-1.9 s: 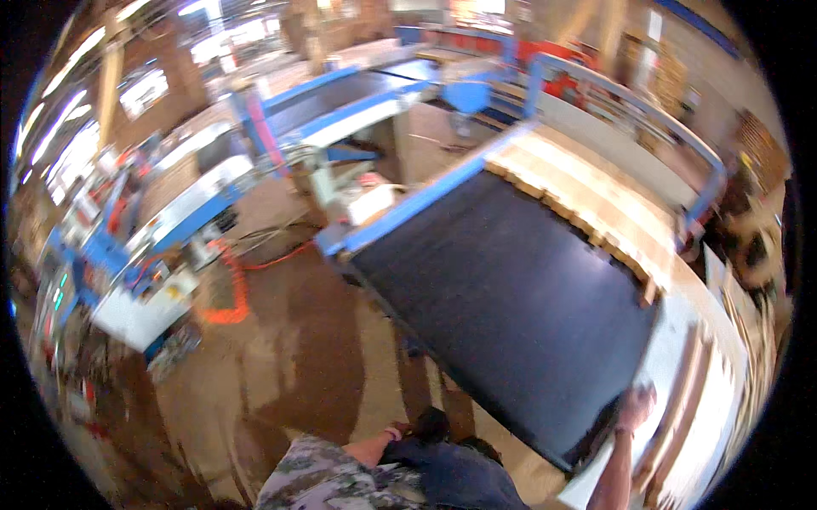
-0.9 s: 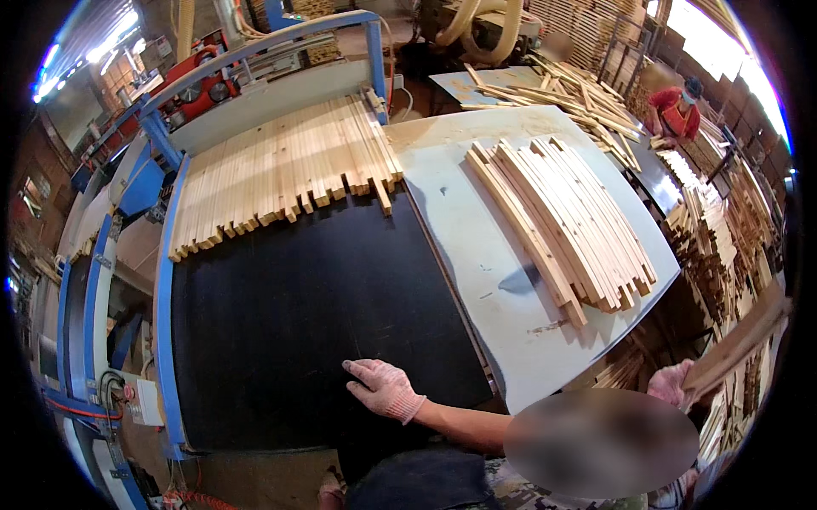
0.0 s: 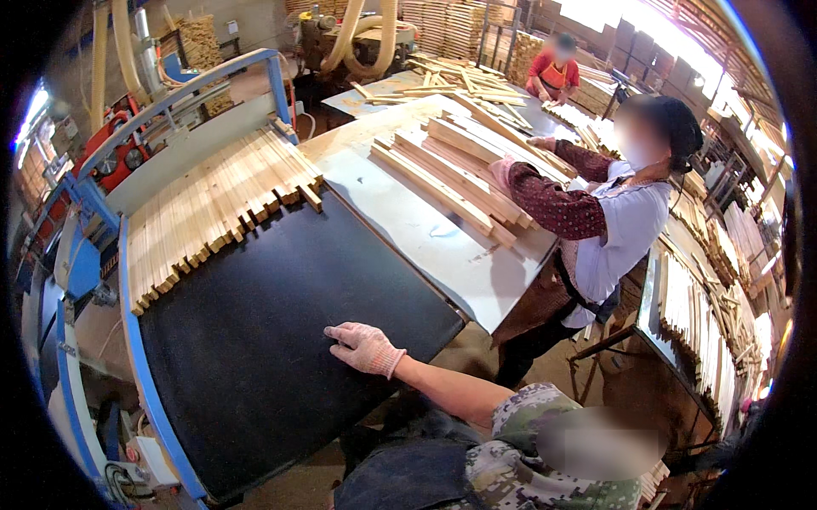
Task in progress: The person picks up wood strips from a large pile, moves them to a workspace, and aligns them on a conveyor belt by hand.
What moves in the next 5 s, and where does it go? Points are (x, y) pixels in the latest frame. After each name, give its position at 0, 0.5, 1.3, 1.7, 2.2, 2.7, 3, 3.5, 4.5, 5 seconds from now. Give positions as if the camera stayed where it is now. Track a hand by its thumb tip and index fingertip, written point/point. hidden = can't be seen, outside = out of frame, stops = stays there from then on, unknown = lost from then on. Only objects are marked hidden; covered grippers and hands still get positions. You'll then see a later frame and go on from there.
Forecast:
small bundle of pale wood strips: hidden hidden hidden hidden (426, 227) (426, 227) (426, 227) (426, 227) (426, 227) (440, 238)
left hand: (341, 455)/(339, 453) (364, 485)/(365, 484) (366, 478)/(365, 477) (357, 478)/(358, 478) (322, 480)/(326, 471) (303, 463)/(326, 454) (319, 453)/(339, 442) (312, 451)/(332, 441) (376, 358)/(380, 344) (440, 271)/(398, 252)
right hand: (334, 349)/(328, 329) (345, 340)/(340, 324) (350, 334)/(346, 322) (345, 337)/(341, 324) (337, 343)/(335, 325) (335, 344)/(332, 327) (328, 332)/(327, 314) (328, 352)/(325, 331) (504, 253)/(512, 235) (473, 238)/(480, 241)

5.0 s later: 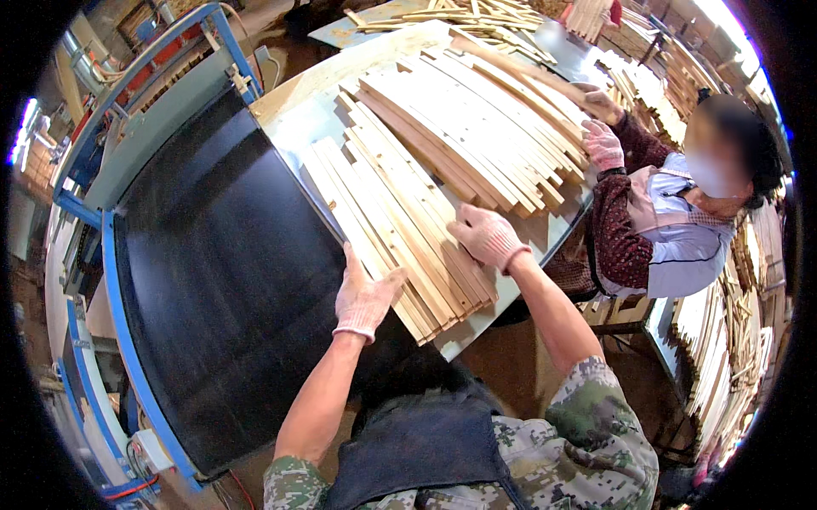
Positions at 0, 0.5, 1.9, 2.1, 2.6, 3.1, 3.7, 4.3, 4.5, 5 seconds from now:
small bundle of pale wood strips: (400, 229) (381, 228) (153, 389) (144, 391) (160, 359) stops
large bundle of pale wood strips: (460, 138) (460, 138) (460, 138) (460, 138) (460, 138) (428, 143) (429, 150) (412, 147) stops
left hand: (399, 271)/(351, 242) (399, 257)/(348, 232) (188, 418)/(169, 416) (189, 402)/(176, 390) (273, 333)/(268, 312) (362, 276)/(350, 257) (440, 211)/(405, 184) (425, 203)/(380, 187) (424, 203)/(381, 187) (434, 197)/(389, 182)
right hand: (450, 224)/(464, 223) (411, 196)/(430, 190) (205, 405)/(203, 384) (226, 375)/(229, 351) (338, 190)/(346, 163) (457, 104)/(475, 90) (473, 100)/(491, 109) (447, 116)/(471, 121) stops

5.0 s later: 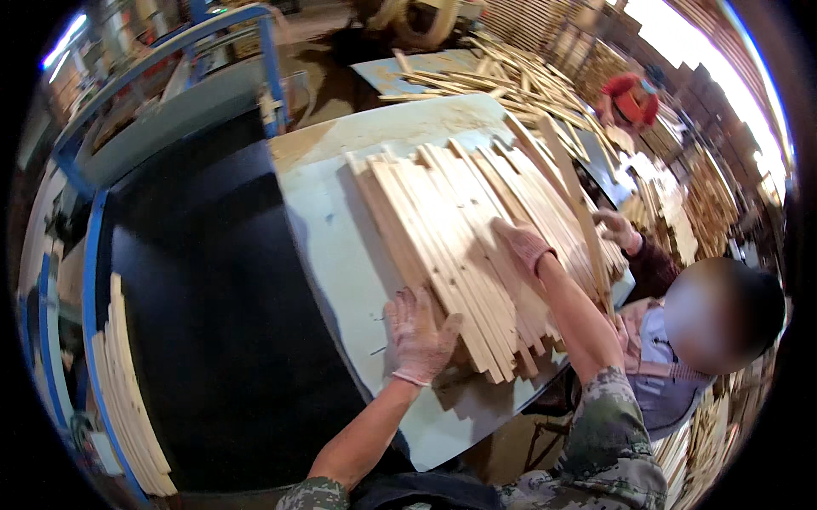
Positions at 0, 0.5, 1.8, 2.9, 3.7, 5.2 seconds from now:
large bundle of pale wood strips: (453, 258) (415, 279) (229, 365) (313, 331) (295, 340) (301, 324)
left hand: (460, 317)/(417, 286) (401, 340)/(360, 312) (199, 409)/(179, 404) (324, 370)/(293, 349) (302, 370)/(275, 341) (326, 369)/(298, 335)
right hand: (497, 224)/(507, 232) (450, 260)/(466, 254) (240, 393)/(272, 374) (372, 327)/(400, 328) (347, 330)/(364, 324) (386, 351)/(410, 303)

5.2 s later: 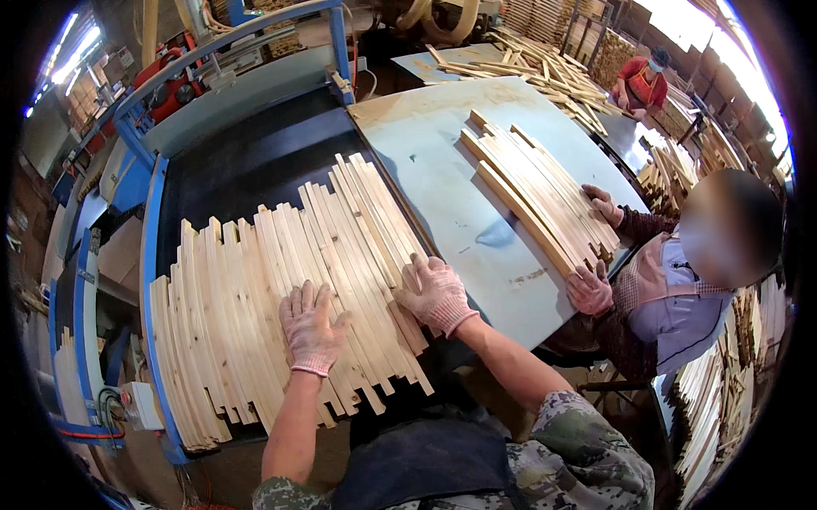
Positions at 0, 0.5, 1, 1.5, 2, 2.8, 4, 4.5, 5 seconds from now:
large bundle of pale wood strips: (325, 291) (264, 150) stops
few narrow wood strips: (526, 219) (526, 219) (506, 190) (426, 235) (383, 184) (383, 184) hidden hidden hidden
flat bundle of pale wood strips: (551, 191) (551, 191) (551, 191) (551, 191) (551, 191) (551, 191) (551, 191) (551, 191) (527, 197)
left hand: (345, 316)/(321, 285) (165, 398)/(137, 394) (151, 401)/(128, 401) (153, 404)/(131, 402) (136, 403)/(118, 400) (273, 391)/(274, 375) (371, 303)/(367, 282) (459, 279)/(444, 250) (473, 273)/(451, 245)
right hand: (399, 295)/(420, 255) (480, 245)/(491, 216) (529, 214)/(528, 202) (440, 224)/(446, 215) (426, 224)/(431, 217) (434, 230)/(435, 220) (606, 247)/(630, 238) (615, 221)/(614, 219) (537, 184)/(545, 195)

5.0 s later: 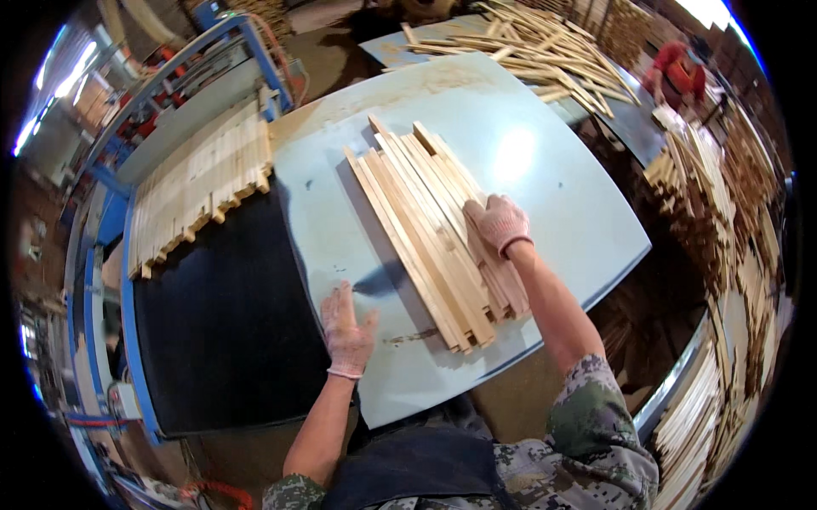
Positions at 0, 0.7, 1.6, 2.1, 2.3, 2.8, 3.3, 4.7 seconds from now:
flat bundle of pale wood strips: (431, 232) (392, 267) (450, 326) hidden hidden hidden hidden hidden
wide bundle of uneven wood strips: hidden hidden (688, 435) (688, 435) (688, 435) (688, 435) (688, 435) (680, 458)
left hand: (373, 314)/(346, 284) (367, 292)/(337, 268) (527, 381)/(533, 362) (607, 381)/(602, 369) (614, 359)/(607, 352) (667, 373)/(663, 368) (677, 434)/(677, 419) (672, 456)/(679, 434)
right hand: (470, 202)/(490, 211) (432, 253)/(450, 243) (490, 464)/(485, 465) (552, 456)/(544, 456) (555, 450)/(545, 451) (568, 474)/(560, 476) outside (679, 480)/(675, 481)

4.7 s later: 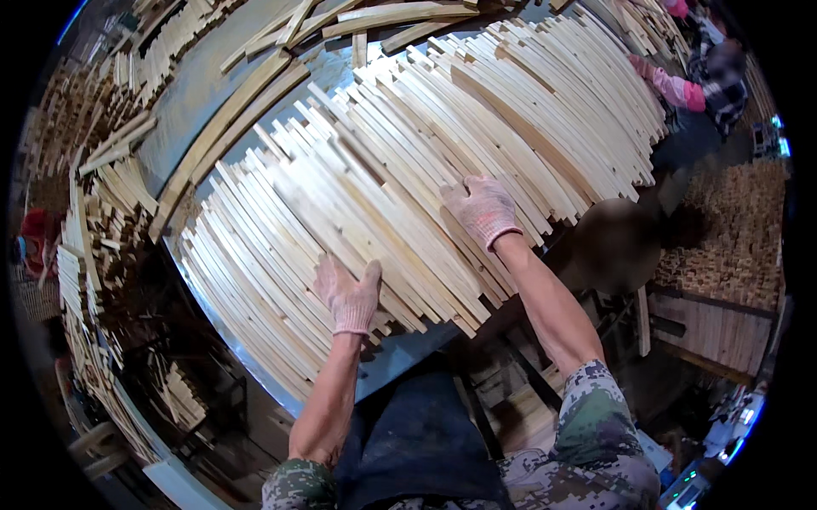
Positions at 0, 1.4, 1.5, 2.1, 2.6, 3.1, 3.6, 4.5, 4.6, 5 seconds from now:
wide bundle of uneven wood strips: (383, 229) (416, 377) (431, 407) (551, 486) (559, 450) (552, 437) stops
left hand: (374, 264)/(328, 254) (358, 426)/(320, 380) (372, 443)/(336, 398) (507, 496)/(527, 469) (539, 459)/(555, 431) (539, 454)/(547, 426) (538, 450)/(547, 427) (518, 460)/(523, 444) (519, 462)/(522, 441) (531, 464)/(527, 456)
right hand: (455, 189)/(460, 186) (462, 396)/(477, 384) (475, 424)/(490, 413) (550, 492)/(547, 481) (558, 465)/(552, 466) (546, 452)/(549, 455) (544, 450)/(552, 450) (541, 450)/(551, 447) (546, 453)/(546, 446) (538, 464)/(533, 453)

